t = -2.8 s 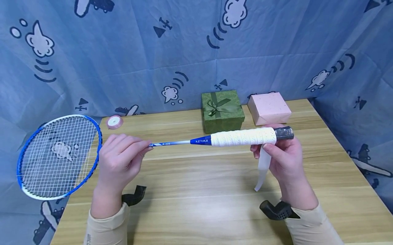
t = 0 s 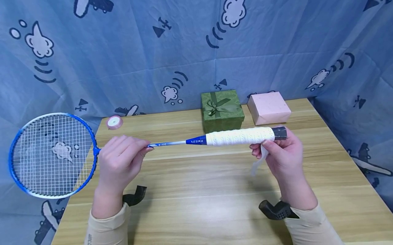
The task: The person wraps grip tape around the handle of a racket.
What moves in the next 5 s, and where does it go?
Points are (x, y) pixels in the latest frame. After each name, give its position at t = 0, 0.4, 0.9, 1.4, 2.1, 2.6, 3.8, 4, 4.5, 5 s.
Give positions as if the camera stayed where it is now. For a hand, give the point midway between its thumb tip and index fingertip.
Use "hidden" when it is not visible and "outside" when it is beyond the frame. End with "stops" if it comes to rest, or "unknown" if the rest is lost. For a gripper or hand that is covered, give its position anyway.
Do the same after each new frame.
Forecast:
blue and white badminton racket: (148, 146) (148, 150) (146, 149) (145, 148) (142, 148) (141, 149) (138, 148) (137, 150) (135, 152) (134, 153)
white grip tape: (241, 137) (241, 138) (241, 139) (240, 137) (237, 138) (236, 139) (233, 140) stops
left hand: (158, 145) (158, 150) (158, 149) (156, 147) (158, 147) (157, 147) (155, 148) (155, 149) (154, 152) (153, 155)
right hand: (268, 136) (270, 132) (270, 137) (270, 135) (267, 138) (267, 136) (263, 138) (263, 140) (263, 143) (261, 143)

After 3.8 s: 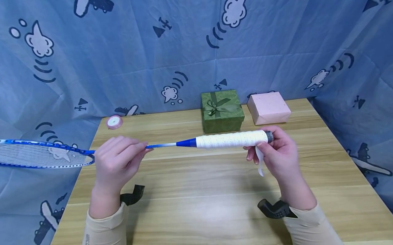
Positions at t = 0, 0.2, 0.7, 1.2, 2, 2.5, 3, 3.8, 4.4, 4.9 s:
left hand: (155, 147) (155, 149) (154, 152) (153, 155) (158, 153) (157, 154) (163, 149) (161, 150) stops
right hand: (263, 138) (262, 139) (262, 143) (261, 143) (262, 133) (261, 132) (264, 135) (265, 129) stops

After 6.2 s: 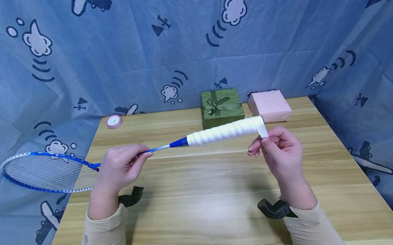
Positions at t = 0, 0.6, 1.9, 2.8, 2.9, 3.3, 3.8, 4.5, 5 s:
blue and white badminton racket: (136, 155) (138, 157) (139, 154) (139, 154) (139, 154) (140, 154) (143, 154) (149, 155) (157, 155)
white grip tape: (227, 131) (229, 137) (228, 136) (229, 139) (229, 140) (230, 140) (233, 140) (236, 145) (242, 149)
left hand: (158, 154) (160, 156) (164, 154) (164, 155) (164, 155) (166, 154) (169, 155) (174, 156) (183, 156)
right hand: (268, 138) (266, 131) (265, 134) (265, 135) (266, 135) (271, 132) (268, 135) (269, 143) (255, 151)

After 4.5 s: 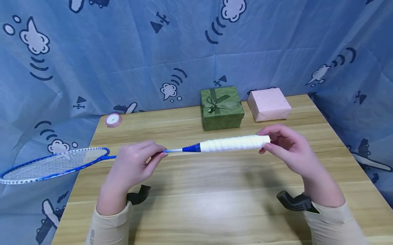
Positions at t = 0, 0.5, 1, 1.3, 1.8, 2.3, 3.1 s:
blue and white badminton racket: (149, 153) (156, 154) (173, 152) (180, 151) (197, 158) (202, 161) (205, 163)
white grip tape: (235, 144) (241, 148) (254, 143) (260, 142) (270, 149) (270, 152) (270, 155)
left hand: (173, 154) (182, 155) (198, 152) (191, 151) (183, 160) (191, 164) (194, 166)
right hand: (268, 142) (254, 149) (243, 145) (250, 144) (262, 152) (263, 155) (264, 157)

